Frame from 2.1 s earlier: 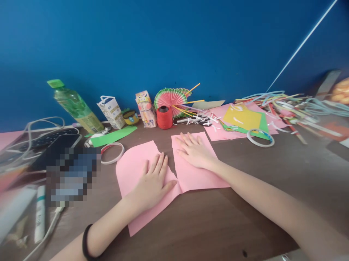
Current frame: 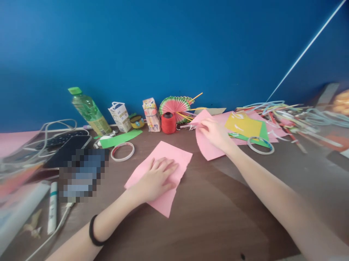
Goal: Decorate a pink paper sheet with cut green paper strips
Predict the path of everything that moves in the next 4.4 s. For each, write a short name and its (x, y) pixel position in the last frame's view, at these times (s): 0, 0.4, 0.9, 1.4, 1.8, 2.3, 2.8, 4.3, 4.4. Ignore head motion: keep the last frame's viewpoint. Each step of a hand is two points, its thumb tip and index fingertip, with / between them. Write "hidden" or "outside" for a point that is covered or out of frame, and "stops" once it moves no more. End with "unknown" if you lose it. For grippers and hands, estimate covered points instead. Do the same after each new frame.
pink paper sheet with torn edge: (161, 174) (171, 174) (172, 170) (172, 165) stops
pink paper sheet with torn edge: (209, 135) (244, 125) (243, 132) stops
wide green paper piece: (121, 138) (121, 138) (121, 138) (121, 138) (121, 138) (121, 138) (121, 138) hidden (159, 132)
left hand: (173, 185)/(178, 165) (173, 186)/(188, 176) (167, 181)/(187, 174) (170, 174)/(175, 159) (145, 155)/(149, 150) (135, 153)/(138, 148) (131, 146)/(132, 147) unknown
right hand: (203, 128)/(197, 127) (223, 125)/(219, 126) (206, 134)/(198, 133) (178, 156)/(173, 150) (178, 154)/(174, 148) (178, 154)/(174, 148) (178, 154)/(173, 148) (178, 154)/(174, 146) (179, 152)/(176, 147)

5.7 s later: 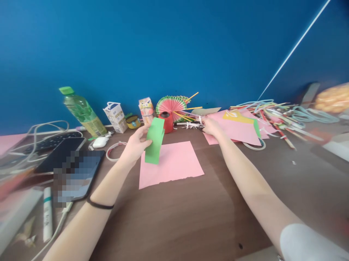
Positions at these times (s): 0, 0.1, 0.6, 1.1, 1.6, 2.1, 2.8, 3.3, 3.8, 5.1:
wide green paper piece: (155, 141) (155, 141) (155, 141) (156, 142) (157, 143) (157, 143) (156, 143) (153, 142) (149, 142) (128, 128)
black-handled scissors: (199, 126) (200, 126) (208, 115) (210, 115) (207, 120) (203, 117) (208, 113) (206, 121) (189, 129) (166, 145)
left hand: (153, 142)/(151, 126) (153, 142)/(151, 126) (154, 142)/(152, 126) (153, 143)/(155, 131) (154, 144)/(157, 132) (155, 144)/(157, 133) (154, 144)/(157, 133) (151, 141)/(153, 133) (148, 136)/(145, 129) (129, 129)/(123, 124)

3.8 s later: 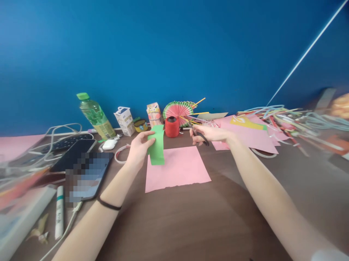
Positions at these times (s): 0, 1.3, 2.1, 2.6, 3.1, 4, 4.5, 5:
wide green paper piece: (156, 145) (137, 131) (139, 132) (139, 132) (140, 132) (142, 132) (148, 130) (151, 132)
black-handled scissors: (197, 134) (174, 150) (173, 151) (173, 151) (173, 151) (174, 149) (173, 146) (172, 146)
left hand: (156, 139)/(153, 132) (138, 133)/(133, 127) (139, 133)/(134, 127) (140, 133)/(136, 128) (140, 134)/(135, 128) (144, 134)/(141, 129) (153, 137)/(149, 130) (157, 139)/(153, 131)
right hand: (191, 141)/(193, 137) (171, 157)/(175, 155) (168, 156)/(173, 153) (169, 157)/(174, 153) (169, 156)/(175, 153) (170, 155)/(178, 151) (170, 154)/(175, 152) (168, 153)/(172, 152)

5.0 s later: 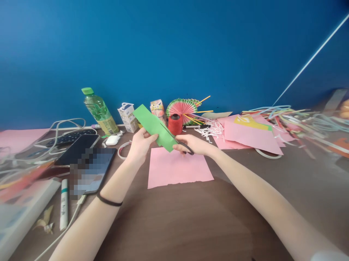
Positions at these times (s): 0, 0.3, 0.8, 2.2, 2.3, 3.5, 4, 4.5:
wide green paper piece: (155, 128) (155, 128) (155, 128) (155, 131) (157, 132) (161, 135) stops
black-handled scissors: (179, 142) (178, 141) (178, 141) (185, 147) (186, 150) (177, 145) stops
left hand: (161, 135)/(157, 128) (160, 135)/(157, 128) (161, 135)/(157, 129) (154, 131)/(153, 134) (155, 132)/(154, 133) (159, 135)/(157, 127) stops
right hand: (172, 150)/(175, 149) (172, 149)/(178, 149) (171, 149)/(178, 149) (178, 139)/(181, 154) (178, 143)/(182, 157) (169, 147)/(177, 155) (167, 149)/(179, 152) (167, 150)/(177, 151)

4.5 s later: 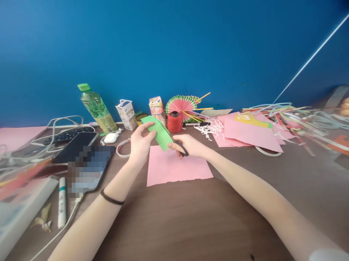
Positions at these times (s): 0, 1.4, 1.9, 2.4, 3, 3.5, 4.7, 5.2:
wide green paper piece: (159, 132) (157, 136) (160, 138) (161, 138) (162, 138) (160, 136) (166, 141) (146, 140)
black-handled scissors: (176, 142) (180, 144) (181, 145) (182, 145) (182, 145) (182, 146) hidden (206, 135)
left hand: (156, 131)/(154, 124) (161, 137)/(161, 126) (161, 139)/(164, 128) (161, 140)/(164, 129) (161, 140)/(165, 129) (160, 139)/(162, 127) (166, 139)/(167, 133) (147, 140)/(150, 133)
right hand: (165, 147)/(175, 149) (176, 152)/(182, 156) (177, 153)/(182, 156) (177, 154)/(182, 156) (178, 155)/(183, 156) (179, 155)/(184, 156) (175, 140)/(175, 143) (175, 145)/(175, 149)

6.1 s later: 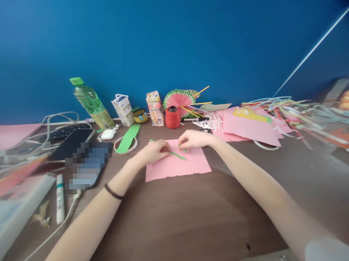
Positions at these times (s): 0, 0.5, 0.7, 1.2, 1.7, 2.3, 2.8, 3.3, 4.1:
white tape roll with red core: (125, 145) (125, 145) (125, 145) (125, 145) (125, 145) (125, 145) (125, 145) (139, 140) (159, 134)
left hand: (166, 153)/(169, 153) (172, 154)/(173, 153) (170, 153)/(170, 153) (178, 156)/(184, 156) (179, 156)/(185, 155) (177, 156)/(185, 155) (155, 141)/(157, 139) (133, 140)/(133, 141) (153, 136)/(154, 136)
right hand: (181, 149)/(180, 151) (189, 152)/(185, 151) (188, 152)/(188, 152) (188, 153)/(190, 151) (186, 156)/(190, 152) (186, 156)/(191, 151) (188, 146)/(189, 148) (185, 142)/(188, 146) (177, 131)/(172, 127)

